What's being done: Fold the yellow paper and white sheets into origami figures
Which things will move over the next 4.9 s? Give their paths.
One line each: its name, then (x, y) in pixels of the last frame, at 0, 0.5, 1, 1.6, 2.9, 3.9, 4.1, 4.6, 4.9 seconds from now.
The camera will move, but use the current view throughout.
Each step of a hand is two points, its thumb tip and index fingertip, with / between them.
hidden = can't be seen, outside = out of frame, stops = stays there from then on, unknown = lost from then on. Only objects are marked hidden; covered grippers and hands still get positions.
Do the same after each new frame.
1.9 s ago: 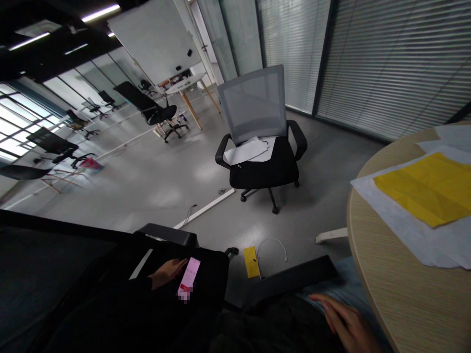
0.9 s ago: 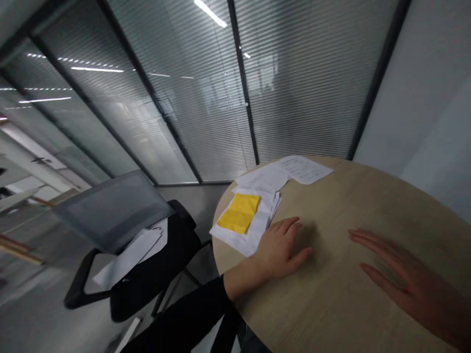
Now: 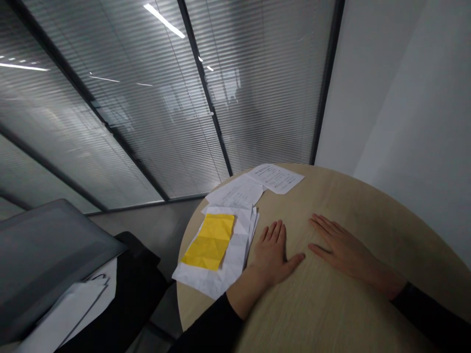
yellow paper sheet: (210, 240) (210, 240) (210, 240) (210, 240) (210, 240) (254, 209) (288, 218) (294, 225) (294, 226)
left hand: (306, 258)/(287, 223) (303, 253)/(286, 225) (302, 250)/(287, 223) (302, 250)/(287, 224) (304, 247)/(291, 219) (262, 224)/(265, 225) (296, 237)/(300, 238) (293, 238)/(287, 231) (281, 233)/(282, 229)
right hand: (310, 244)/(308, 221) (311, 242)/(308, 219) (310, 236)/(306, 216) (310, 237)/(306, 216) (311, 239)/(306, 218) (314, 232)/(307, 215) (320, 221)/(314, 207) (306, 228)/(301, 218) (310, 232)/(306, 223)

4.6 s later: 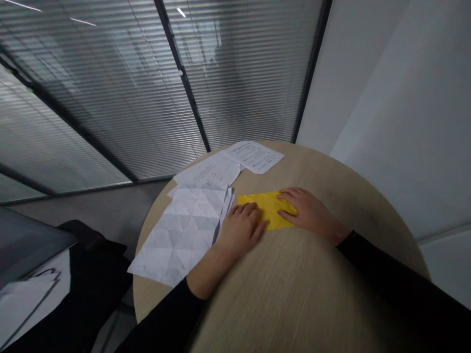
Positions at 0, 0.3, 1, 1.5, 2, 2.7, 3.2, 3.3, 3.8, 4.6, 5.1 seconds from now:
yellow paper sheet: (268, 210) (268, 211) (273, 219) (274, 218) (271, 214) (266, 210) stops
left hand: (267, 223)/(261, 215) (255, 218)/(256, 213) (264, 223)/(262, 216) (272, 253)/(272, 225) (256, 228)/(265, 225) (253, 220)/(259, 215) (251, 212)/(253, 208) (251, 214)/(253, 207) (254, 217)/(260, 215) (258, 223)/(261, 215) (255, 222)/(258, 212)
right hand: (280, 211)/(276, 201) (284, 215)/(281, 206) (284, 220)/(277, 215) (283, 221)/(274, 212) (284, 231)/(273, 210) (285, 215)/(277, 217) (282, 213)/(277, 193) (283, 212)/(281, 186) (279, 217)/(267, 208) (276, 220)/(268, 201) (277, 219)/(267, 203)

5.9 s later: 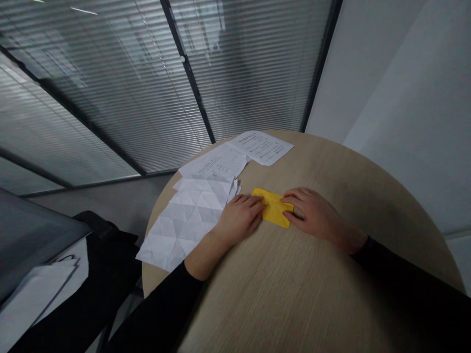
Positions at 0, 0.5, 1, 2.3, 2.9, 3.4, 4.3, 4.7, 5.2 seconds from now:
yellow paper sheet: (272, 208) (273, 208) (269, 211) (272, 208) (274, 206) (278, 207) (278, 217) (281, 217) (275, 207)
left hand: (262, 214)/(266, 209) (263, 213)/(266, 208) (259, 210)/(264, 204) (268, 223)/(267, 218) (266, 222)/(268, 219) (260, 199)/(261, 195) (264, 216)/(271, 211) (273, 244)/(278, 226) (268, 219)/(271, 220)
right hand: (285, 212)/(278, 205) (285, 212)/(275, 204) (283, 222)/(275, 217) (282, 222)/(276, 215) (282, 223)/(276, 209) (285, 206)/(286, 207) (284, 223)/(275, 213) (285, 243)/(276, 213) (285, 233)/(276, 219)

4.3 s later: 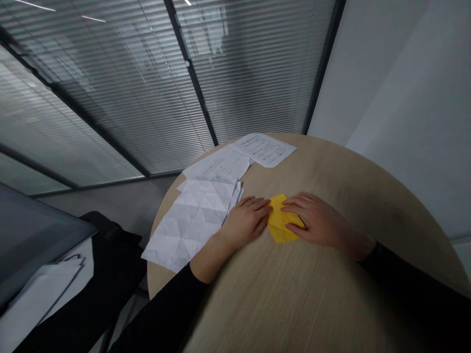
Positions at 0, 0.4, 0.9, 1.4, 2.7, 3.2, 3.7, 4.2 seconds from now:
yellow paper sheet: (281, 219) (284, 219) (278, 209) (280, 210) (277, 215) (280, 217) (286, 223) (288, 224)
left hand: (267, 217)/(274, 212) (276, 245)/(281, 227) (271, 221)/(274, 222) (269, 213)/(273, 202) (269, 215)/(269, 212) (266, 211)/(268, 206) (274, 218)/(273, 216) (272, 216)/(272, 218)
right hand: (287, 224)/(278, 214) (288, 245)/(279, 215) (288, 235)/(279, 220) (291, 210)/(280, 194) (289, 221)/(284, 222) (288, 222)/(279, 214) (286, 225)/(279, 208) (294, 210)/(286, 210)

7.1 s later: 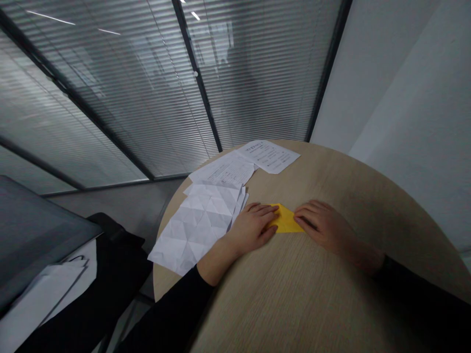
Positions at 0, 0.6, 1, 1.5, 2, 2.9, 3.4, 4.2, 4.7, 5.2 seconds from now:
left hand: (276, 229)/(283, 219) (270, 218)/(263, 200) (269, 216)/(275, 207) (269, 221)/(278, 219) (262, 221)/(264, 222) (262, 226)/(263, 228) (270, 223)/(267, 217) (279, 219)/(276, 228) (280, 222)/(280, 225) (277, 219)/(277, 222)
right hand: (296, 219)/(292, 222) (287, 216)/(280, 213) (287, 216)/(277, 211) (289, 218)/(270, 206) (288, 219)/(270, 214) (287, 221)/(273, 217) (288, 222)/(276, 216) (283, 213)/(283, 217) (286, 210)/(285, 214) (290, 206)/(289, 209)

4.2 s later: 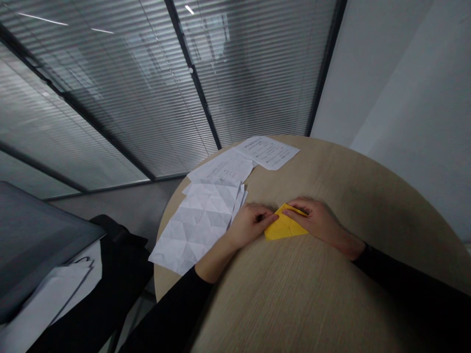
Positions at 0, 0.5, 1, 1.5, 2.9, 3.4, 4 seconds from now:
yellow paper sheet: (285, 225) (286, 222) (288, 216) (288, 214) (273, 218) (275, 227) (279, 225)
left hand: (278, 216)/(276, 225) (279, 219)/(280, 222) (277, 216)/(277, 219) (270, 217)/(274, 217) (263, 201)/(262, 205) (268, 213)/(264, 209) (274, 226)/(275, 227)
right hand: (283, 210)/(283, 214) (285, 207)/(285, 211) (289, 203)/(288, 206) (290, 201)/(289, 204) (291, 205)/(293, 213) (290, 211)/(288, 211) (294, 227)/(286, 222)

